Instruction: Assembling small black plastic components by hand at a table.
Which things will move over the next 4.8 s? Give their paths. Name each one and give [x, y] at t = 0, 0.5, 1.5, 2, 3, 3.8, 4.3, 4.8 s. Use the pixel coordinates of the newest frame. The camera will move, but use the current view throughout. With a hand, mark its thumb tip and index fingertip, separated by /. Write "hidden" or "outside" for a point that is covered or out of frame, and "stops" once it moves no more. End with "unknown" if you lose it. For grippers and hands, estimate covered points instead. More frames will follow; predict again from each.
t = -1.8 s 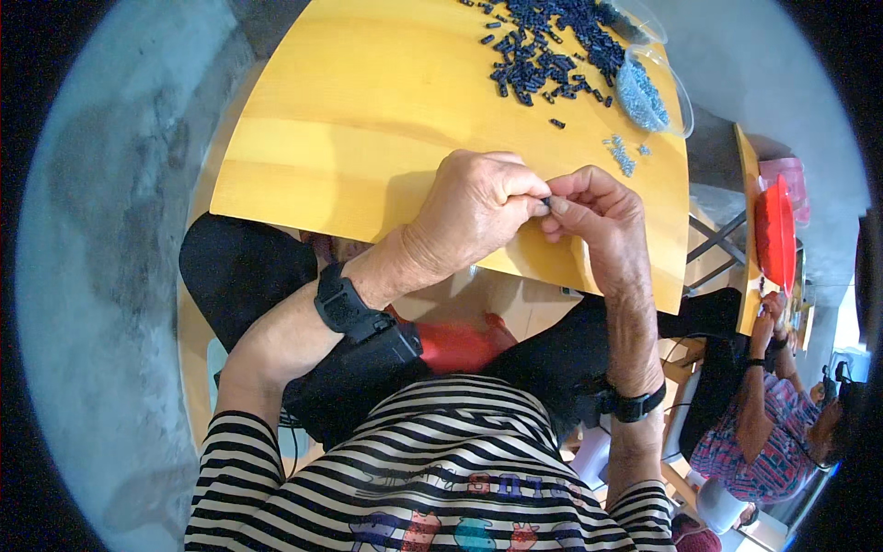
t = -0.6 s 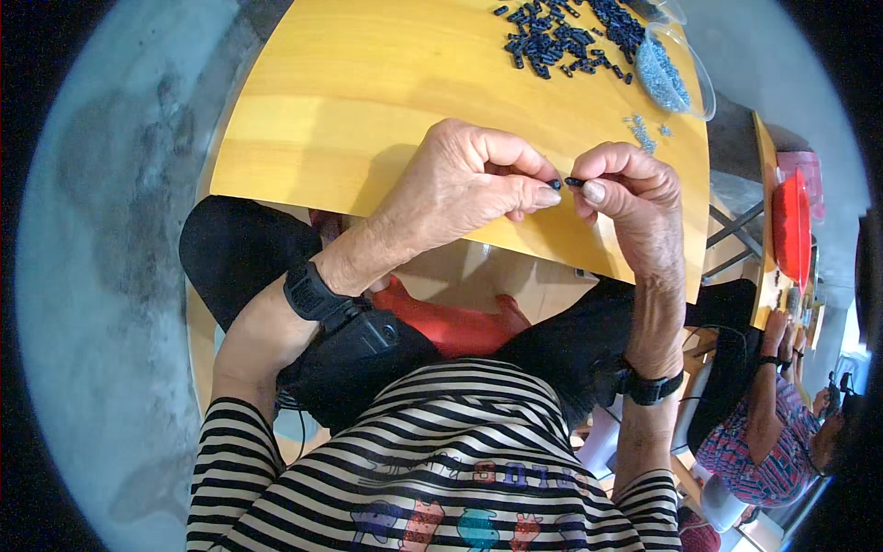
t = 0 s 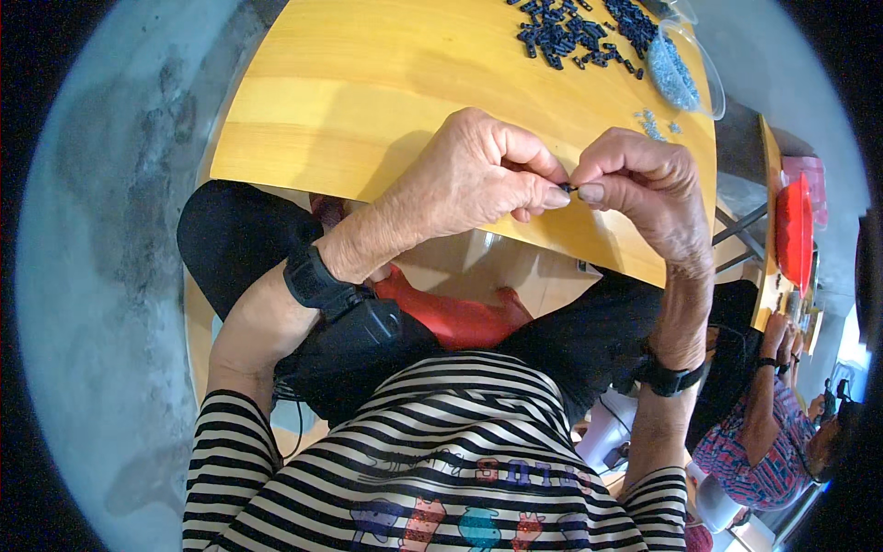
small black plastic connector: [574, 188] [571, 189] [573, 182] [574, 180] [577, 176] [570, 170] stops
left hand: [562, 200]/[558, 191] [564, 205]/[557, 202] [561, 199]/[560, 190] [563, 199]/[560, 193] [566, 167]/[570, 180] [567, 193]/[564, 184] stops
right hand: [581, 185]/[583, 178] [575, 190]/[575, 178] [576, 179]/[572, 166] [559, 188]/[571, 180] [590, 158]/[570, 156] [577, 158]/[571, 158] [571, 158]/[571, 161] [571, 162]/[575, 162]

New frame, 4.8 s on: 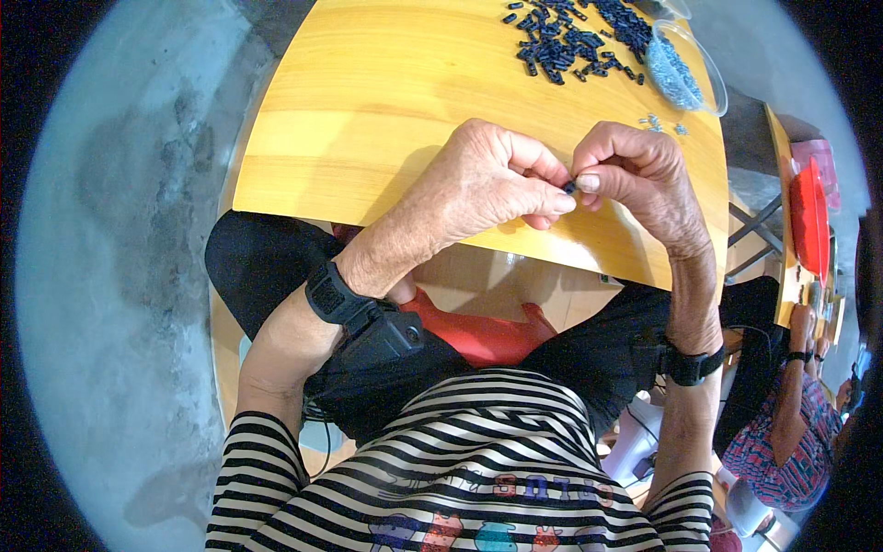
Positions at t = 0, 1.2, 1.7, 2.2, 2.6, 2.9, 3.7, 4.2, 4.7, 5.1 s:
small black plastic barrel: [567, 189] hidden hidden [559, 170] [558, 170] hidden hidden hidden hidden [547, 170]
small black plastic connector: [573, 185] hidden [555, 164] [566, 167] [565, 166] hidden hidden hidden hidden [553, 164]
left hand: [571, 204]/[564, 195] [553, 173]/[553, 161] [552, 171]/[545, 163] [552, 174]/[547, 167] [556, 178]/[551, 164] [554, 181]/[552, 172] [545, 183]/[543, 163] [541, 178]/[534, 164] [539, 178]/[534, 172] [540, 176]/[537, 165]
right hand: [576, 178]/[581, 177] [567, 172]/[577, 163] [563, 170]/[569, 165] [586, 149]/[583, 144] [629, 33]/[538, 31] [568, 45]/[504, 56] [503, 95]/[485, 93] [484, 101]/[474, 89] [485, 101]/[454, 81] [636, 45]/[544, 44]

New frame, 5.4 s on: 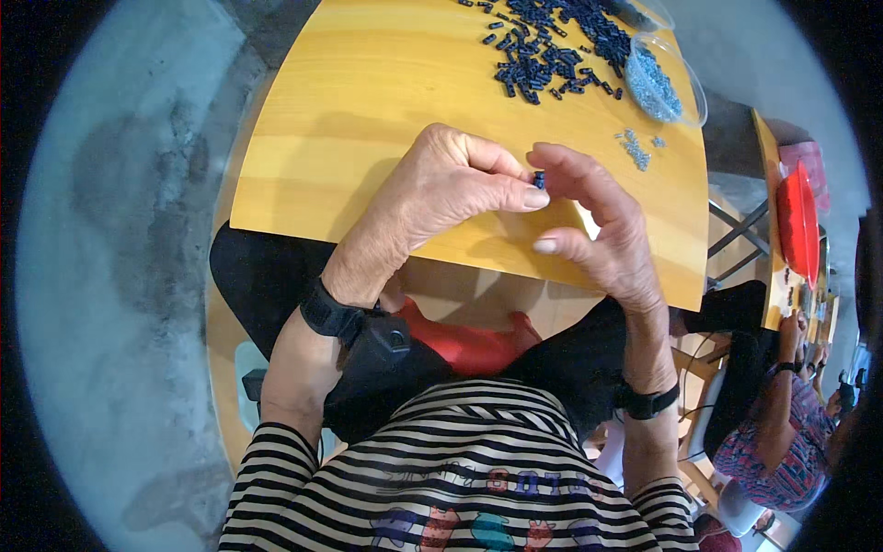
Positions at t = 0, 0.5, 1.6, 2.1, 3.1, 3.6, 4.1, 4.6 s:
small black plastic barrel: [539, 185] [558, 213] [570, 240] [577, 252] hidden hidden hidden hidden
small black plastic connector: [539, 175] [558, 205] [575, 222] [581, 237] hidden hidden hidden hidden
left hand: [533, 200]/[523, 195] [549, 226]/[554, 224] [561, 229]/[569, 228] [567, 241]/[576, 242] [503, 102]/[503, 92] [535, 110]/[534, 90] [548, 101]/[547, 91] [573, 179]/[577, 166]
right hand: [536, 239]/[545, 153] [525, 246]/[542, 184] [535, 259]/[554, 195] [537, 269]/[556, 216] [728, 249]/[729, 242] [632, 183]/[634, 170] [599, 195]/[601, 185] [586, 183]/[581, 188]

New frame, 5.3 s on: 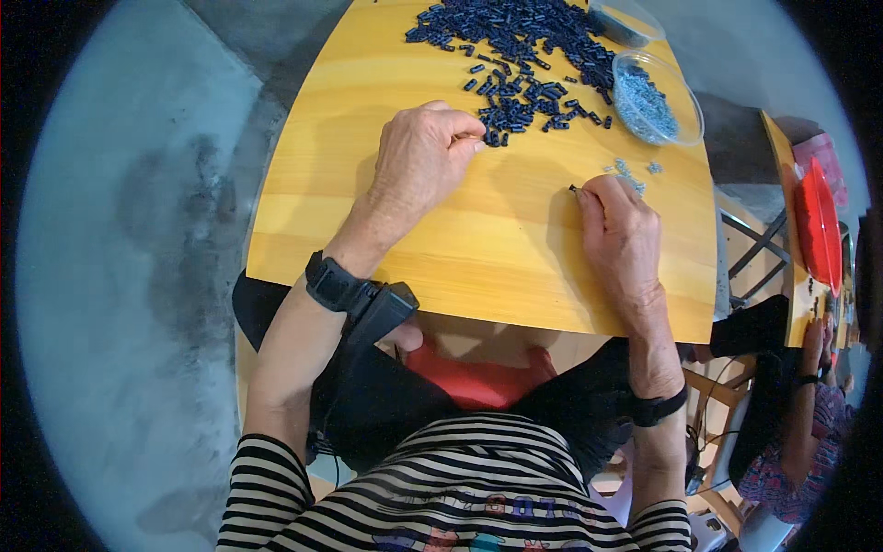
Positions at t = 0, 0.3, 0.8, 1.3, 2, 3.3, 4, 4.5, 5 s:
small black plastic barrel: [493, 139] [493, 137] [493, 141] [499, 144] [509, 149] [549, 230] [553, 265] [553, 268] [555, 273]
tiny light blue insert: hidden hidden hidden hidden [578, 236] [581, 255] [560, 264] hidden hidden
left hand: [478, 143]/[477, 132] [490, 145]/[494, 126] [490, 149]/[494, 132] [501, 152]/[511, 144] [510, 161]/[514, 141] [540, 238]/[554, 222] [538, 270]/[547, 254] stops
right hand: [590, 194]/[597, 200] [583, 187]/[594, 190] [633, 189]/[638, 179] [611, 158]/[614, 156] [587, 239]/[591, 237] [587, 255]/[587, 235] [566, 265]/[570, 236] [564, 271]/[566, 241] [570, 259]/[563, 231]

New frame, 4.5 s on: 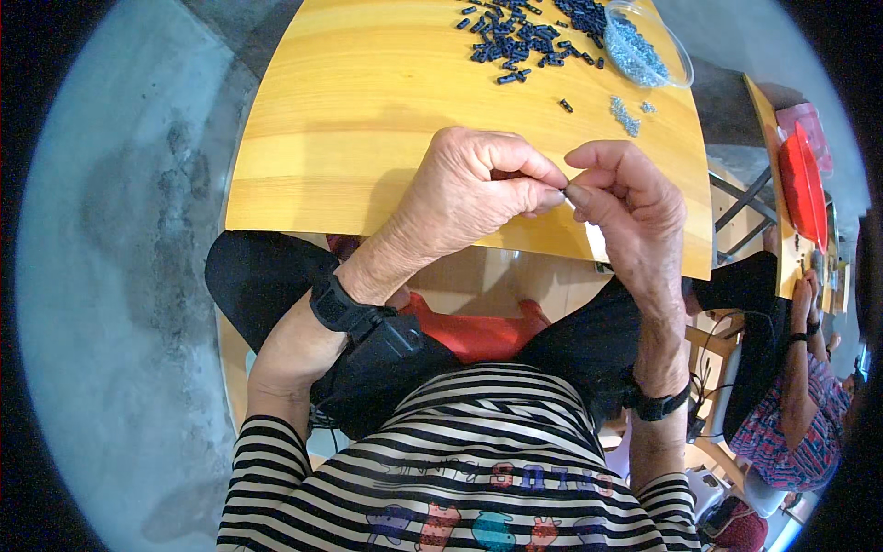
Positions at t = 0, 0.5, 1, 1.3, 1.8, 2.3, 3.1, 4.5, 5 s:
small black plastic barrel: [563, 192] [567, 195] [559, 187] [559, 183] [559, 186] [561, 192] [544, 174] [435, 87] [485, 124]
tiny light blue insert: hidden hidden hidden [568, 181] hidden hidden [550, 173] [436, 86] [489, 122]
left hand: [550, 199]/[556, 187] [551, 199]/[556, 182] [554, 199]/[559, 174] [553, 196]/[558, 157] [552, 198]/[556, 175] [545, 198]/[551, 183] [533, 190]/[538, 171] [417, 97]/[424, 82] [478, 135]/[483, 122]
right hand: [574, 196]/[574, 164] [583, 179]/[572, 154] [570, 176]/[551, 146] [583, 183]/[573, 154] [576, 191]/[577, 160] [569, 194]/[569, 163] [623, 165]/[616, 147] [611, 139]/[613, 128] [571, 103]/[573, 100]

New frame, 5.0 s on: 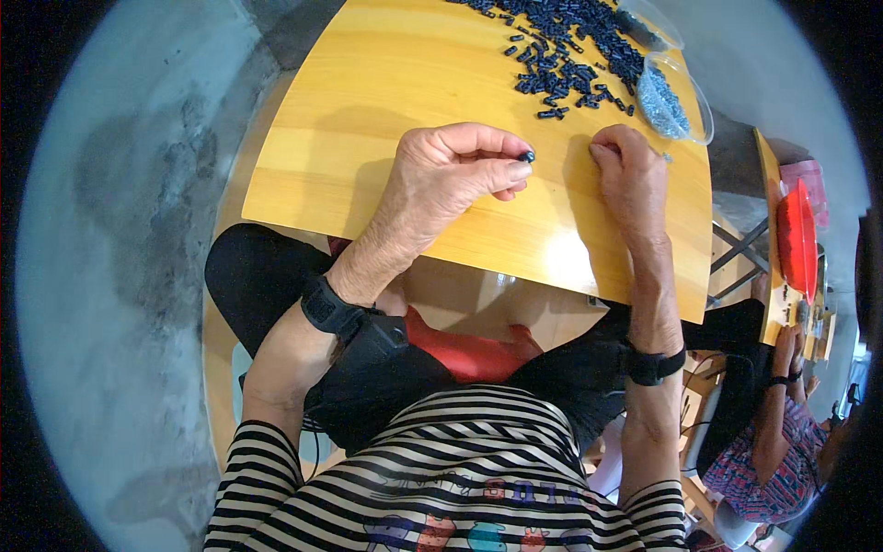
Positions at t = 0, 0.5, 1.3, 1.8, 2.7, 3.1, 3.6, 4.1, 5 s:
small black plastic connector: [593, 160] [583, 169] [583, 177] [576, 185] [579, 179] [582, 182] [583, 187] [580, 186] [580, 179]
small black plastic barrel: [527, 157] [561, 184] [564, 188] [565, 190] [569, 186] [572, 191] stops
tiny light blue insert: [531, 156] [566, 183] hidden hidden hidden hidden hidden hidden hidden
left hand: [520, 166]/[524, 154] [554, 196]/[559, 178] unknown
right hand: [598, 145]/[600, 142] [599, 165]/[581, 144] [596, 174]/[585, 155] [577, 183]/[581, 168] [577, 181]/[574, 167] [596, 173]/[580, 164] [589, 181]/[577, 174] [588, 176]/[582, 168] [573, 192]/[576, 193]

